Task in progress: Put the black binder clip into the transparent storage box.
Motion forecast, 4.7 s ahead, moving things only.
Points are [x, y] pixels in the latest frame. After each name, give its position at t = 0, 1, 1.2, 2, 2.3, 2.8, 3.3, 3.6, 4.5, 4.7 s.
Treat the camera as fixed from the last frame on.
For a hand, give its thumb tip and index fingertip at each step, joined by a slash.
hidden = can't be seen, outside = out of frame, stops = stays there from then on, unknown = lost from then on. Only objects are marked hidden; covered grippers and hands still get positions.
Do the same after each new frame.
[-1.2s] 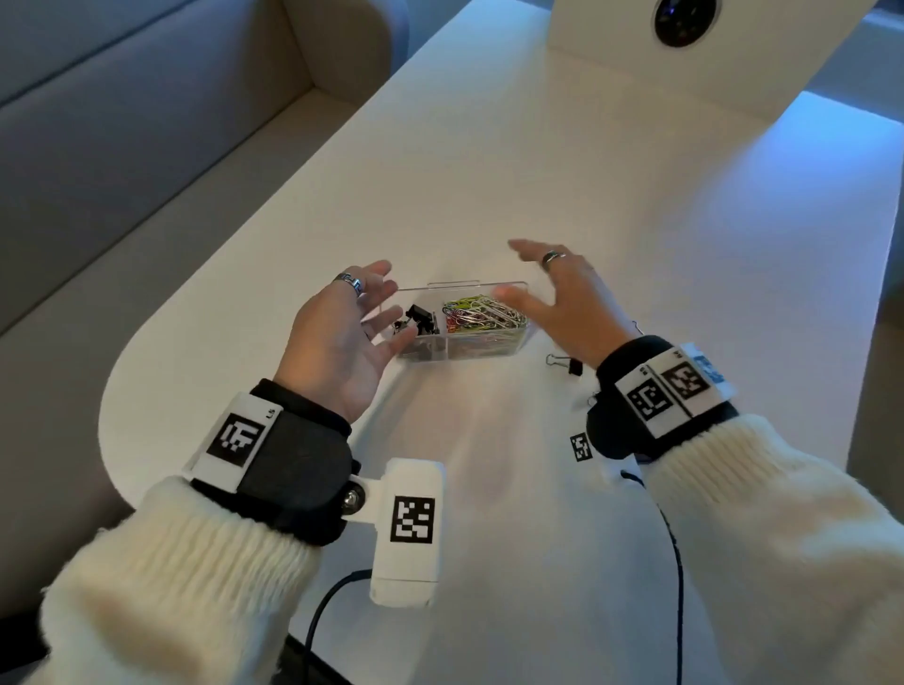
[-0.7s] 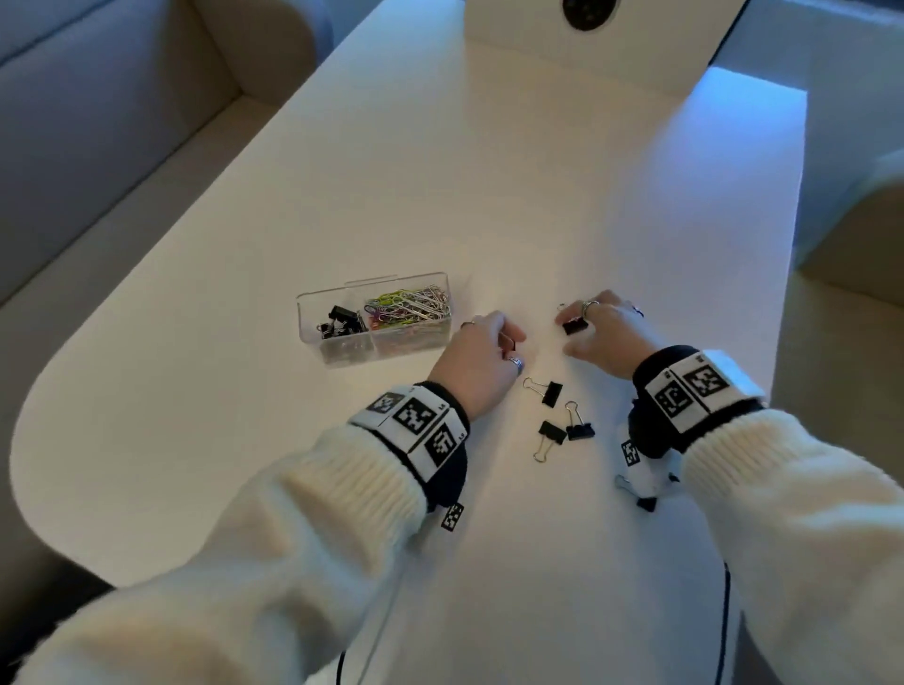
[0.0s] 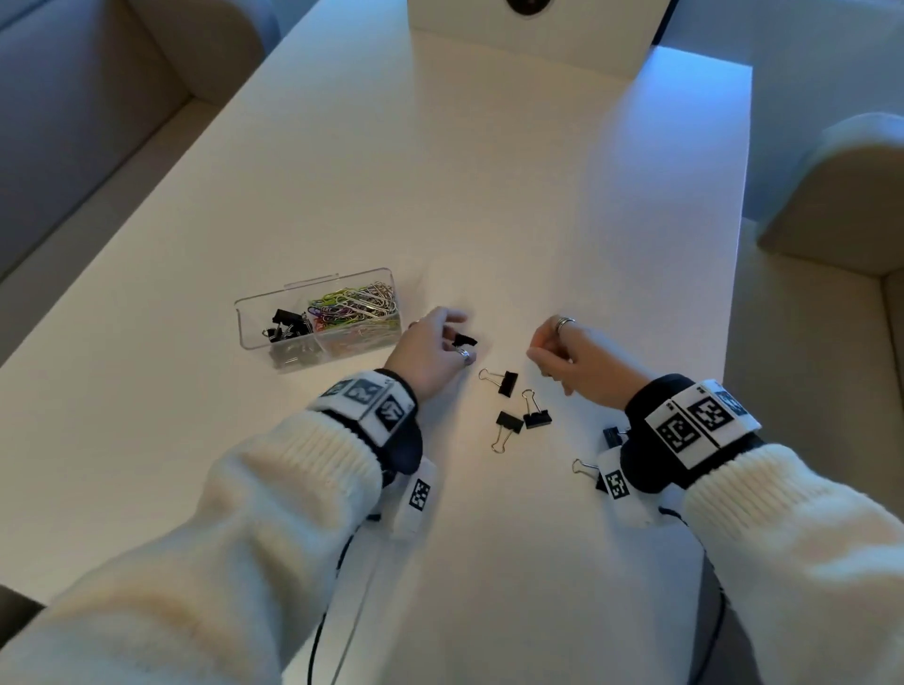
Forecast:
left hand: [470, 347]/[467, 315] [376, 340]/[401, 336] [337, 344]/[370, 337] [212, 297]/[271, 298] [214, 297]/[223, 295] [440, 368]/[452, 371] [512, 425]/[512, 406] [505, 416]/[507, 397] [537, 410]/[535, 385] [533, 412]/[528, 382]
right hand: [531, 345]/[534, 351] [355, 397]/[343, 339] [336, 315]/[328, 282] [340, 330]/[333, 267] [341, 323]/[338, 245] [525, 384]/[522, 368] [593, 493]/[583, 436] [594, 471]/[583, 451] [593, 460]/[581, 443] [587, 459]/[576, 442]

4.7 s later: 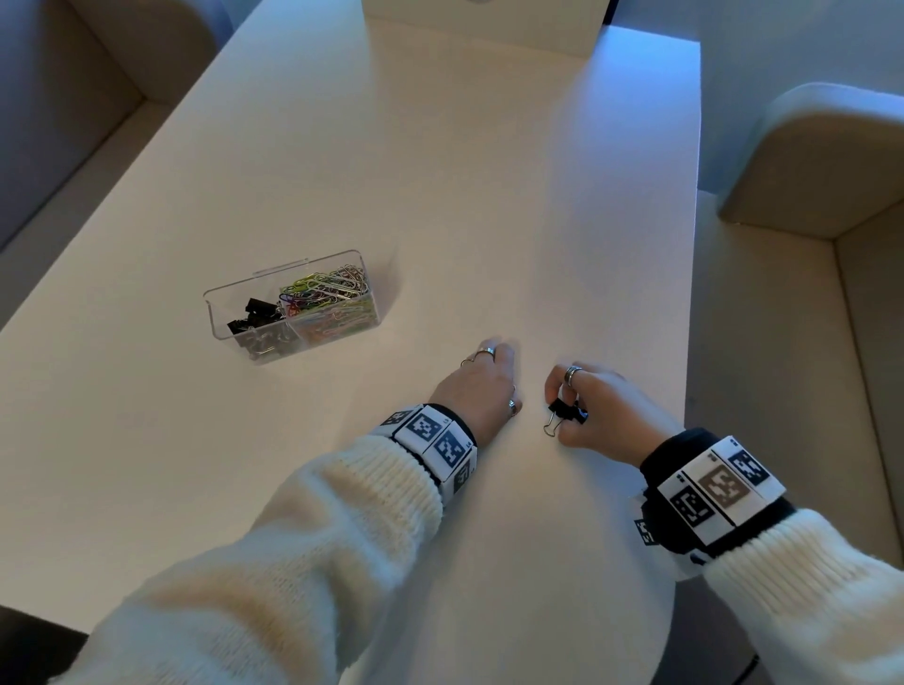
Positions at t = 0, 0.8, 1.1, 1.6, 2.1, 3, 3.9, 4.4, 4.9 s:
transparent storage box: [294, 306] [294, 306] [294, 306] [294, 306] [294, 306] [294, 306] [294, 306] [320, 302] [376, 295]
pair of black binder clips: [566, 411] [481, 373] [421, 360] [318, 373] [208, 332] hidden hidden hidden hidden
left hand: [510, 384]/[504, 356] [462, 350]/[450, 364] [418, 341]/[427, 344] [327, 338]/[342, 337] [204, 308]/[230, 293] [182, 299]/[205, 289] [237, 309]/[243, 298] [274, 333]/[254, 270] [323, 302]/[317, 258]
right hand: [565, 424]/[554, 409] [471, 391]/[467, 366] [418, 382]/[414, 352] [327, 326]/[307, 313] [299, 326]/[287, 246] [310, 313]/[289, 247] [315, 312]/[289, 247] [362, 301]/[352, 251] [415, 292]/[409, 242]

